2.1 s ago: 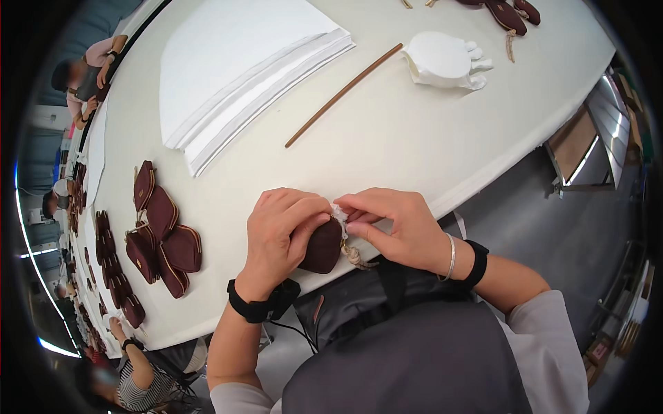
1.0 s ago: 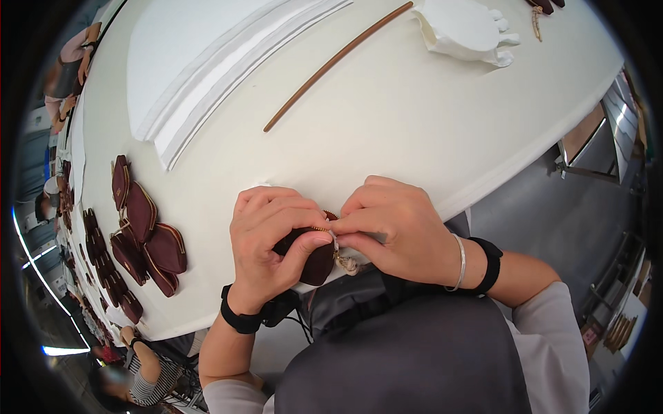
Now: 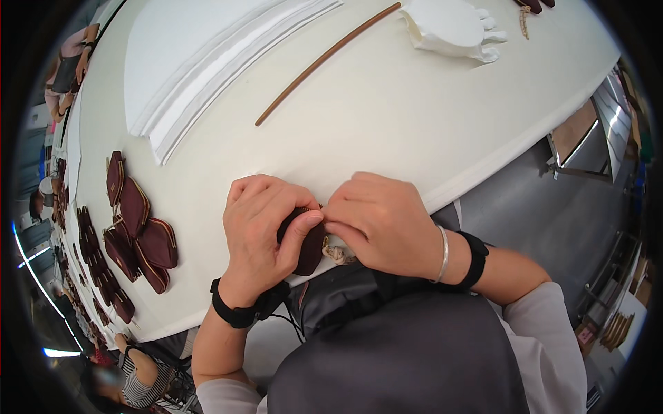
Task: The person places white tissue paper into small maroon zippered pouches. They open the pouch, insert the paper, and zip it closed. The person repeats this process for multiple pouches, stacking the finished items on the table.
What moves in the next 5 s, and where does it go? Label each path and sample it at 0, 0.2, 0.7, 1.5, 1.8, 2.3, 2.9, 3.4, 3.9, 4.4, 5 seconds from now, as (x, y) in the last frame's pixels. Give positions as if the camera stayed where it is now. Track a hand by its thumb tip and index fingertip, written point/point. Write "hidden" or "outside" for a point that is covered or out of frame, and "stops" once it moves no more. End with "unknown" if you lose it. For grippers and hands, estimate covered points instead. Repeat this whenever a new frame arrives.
maroon zippered pouch: (307, 242) (308, 241) (315, 262) (306, 259) (311, 271) (312, 270) (305, 269) (318, 275) (319, 267) (327, 268) (302, 276)
crumpled white tissue paper: hidden hidden hidden hidden hidden (285, 240) (305, 254) (287, 235) (299, 254) (330, 258) (300, 264)
left hand: (319, 210)/(308, 211) (318, 208)/(308, 208) (321, 229)/(311, 229) (308, 238)/(302, 230) (322, 270)/(306, 247) (330, 292)/(304, 260) (321, 293)/(300, 265) (311, 280)/(303, 267) (320, 275)/(308, 248) (321, 279)/(316, 261) (306, 290)/(282, 263)
right hand: (331, 233)/(338, 225) (338, 260)/(345, 244) (359, 252)/(369, 251) (343, 215)/(348, 214) (361, 241)/(358, 238) (338, 278)/(319, 249) (341, 278)/(325, 258) (337, 278)/(321, 262) (363, 255)/(348, 237) (363, 249)/(362, 241) (336, 249)/(332, 240)

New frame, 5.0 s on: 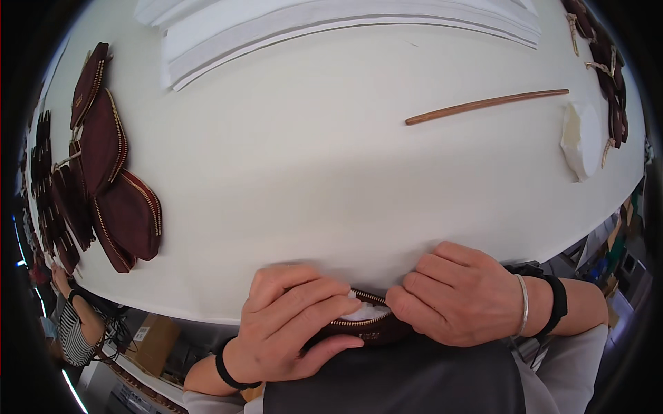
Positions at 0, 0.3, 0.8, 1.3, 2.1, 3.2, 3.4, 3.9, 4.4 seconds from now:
maroon zippered pouch: (365, 327) (358, 329) (345, 340) (353, 345) (356, 366) (370, 362) (370, 353) (392, 377) (383, 364)
crumpled white tissue paper: (363, 310) (354, 321) (348, 325) (351, 329) (358, 356) (372, 352) (371, 343) (385, 363) (390, 349)
left hand: (359, 338)/(344, 308) (349, 347)/(337, 321) (352, 347)/(339, 326) (354, 347)/(339, 327) (358, 366)/(351, 359) (384, 371)/(375, 347) (389, 362)/(378, 344) (403, 377)/(418, 354) (386, 368)/(392, 353)
right hand: (411, 305)/(414, 298) (397, 314)/(413, 305) (358, 315)/(409, 321) (361, 323)/(404, 338) (386, 358)/(398, 368) (411, 362)/(406, 361) (412, 356)/(415, 352) (414, 370)/(415, 373) (422, 357)/(426, 367)

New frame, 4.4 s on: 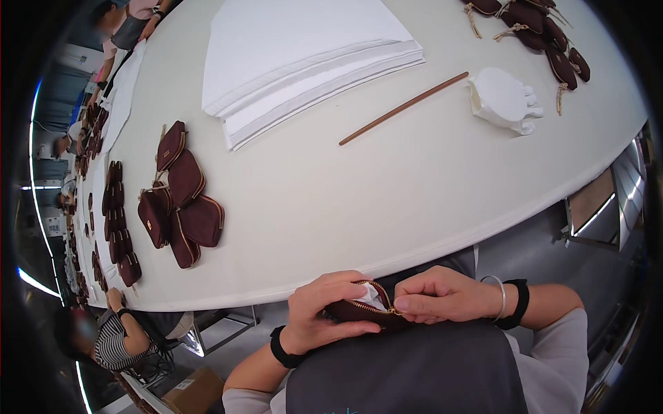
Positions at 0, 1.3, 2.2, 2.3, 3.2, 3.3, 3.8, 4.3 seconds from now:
maroon zippered pouch: (365, 312) (345, 316) (339, 333) (338, 334) (363, 302) (361, 301) (348, 301) (340, 306)
crumpled white tissue paper: (369, 297) (341, 309) (358, 321) (358, 322) (357, 310) (357, 309) (356, 303) (354, 302)
left hand: (377, 329)/(363, 289) (370, 321)/(363, 270) (358, 339)/(352, 318) (357, 339)/(353, 320) (375, 308)/(365, 300) (374, 305)/(365, 300) (369, 313)/(361, 283) (362, 318)/(362, 282)
right hand: (397, 302)/(412, 323) (369, 307)/(375, 316) (377, 321)/(385, 325) (378, 323)/(388, 326) (383, 290)/(391, 301) (387, 291)/(394, 297) (391, 300)/(395, 300) (382, 296)/(383, 300)

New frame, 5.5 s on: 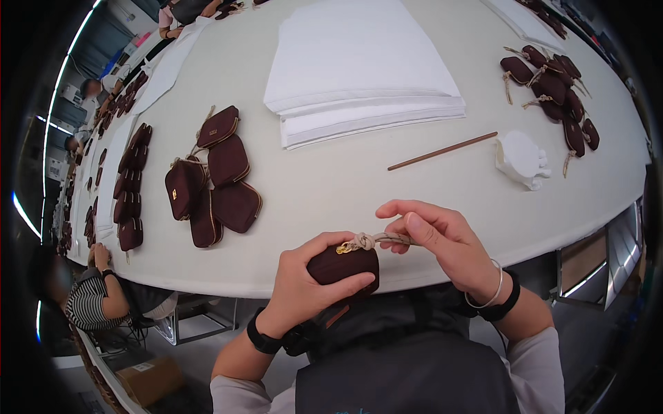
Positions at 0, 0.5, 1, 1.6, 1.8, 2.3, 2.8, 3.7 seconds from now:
maroon zippered pouch: (344, 268) (352, 244) (302, 220) (332, 206) (334, 218) (338, 223) (348, 224) (338, 226)
round weight wrapped in a white glove: (520, 158) (520, 158) (520, 158) (515, 158) (512, 155) (381, 199) (304, 183) (353, 219)
left hand: (368, 275)/(356, 236) (314, 216)/(334, 199) (324, 222)/(309, 192) (339, 224)/(308, 177) (337, 236)/(307, 193) (335, 253)/(304, 204) (346, 260)/(307, 200) (344, 257)/(319, 203)
right hand: (406, 221)/(380, 217) (384, 259)/(376, 234) (438, 219)/(437, 185) (514, 174)/(525, 138) (506, 170)/(517, 132) (387, 244)/(369, 158) (313, 243)/(291, 137) (355, 251)/(345, 195)

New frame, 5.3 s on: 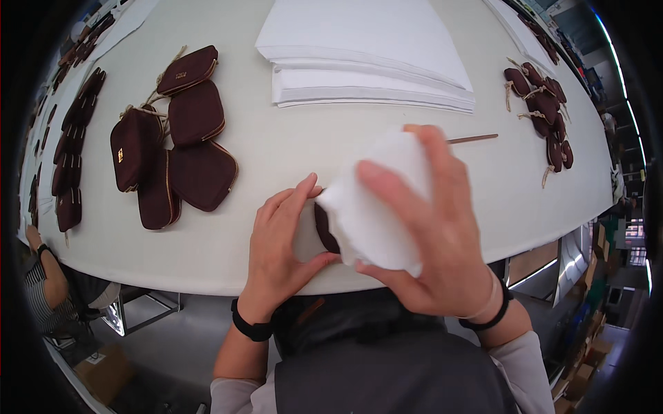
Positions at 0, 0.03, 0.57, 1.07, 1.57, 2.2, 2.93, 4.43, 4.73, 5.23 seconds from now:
maroon zippered pouch: (329, 228) (326, 238) (361, 217) (364, 213) (379, 228) (385, 241) (384, 249) (363, 210) (382, 203) (387, 211)
round weight wrapped in a white glove: (378, 205) (365, 203) (407, 201) (504, 188) stops
left hand: (337, 256)/(317, 179) (337, 256)/(317, 178) (349, 266)/(330, 190) (340, 242)/(312, 177) (349, 227)/(339, 187) (344, 205)/(358, 200) (342, 207)/(366, 201) (329, 210)/(324, 168) (317, 213)/(324, 178) (355, 236)/(322, 170)
right hand: (369, 247)/(358, 175) (360, 246)/(345, 180) (405, 238)/(416, 165) (452, 214)/(473, 181) (405, 247)/(412, 204) (441, 221)/(398, 220) (427, 249)/(413, 219) (421, 225)/(436, 172) (420, 219)/(413, 171) (428, 209)/(416, 169)

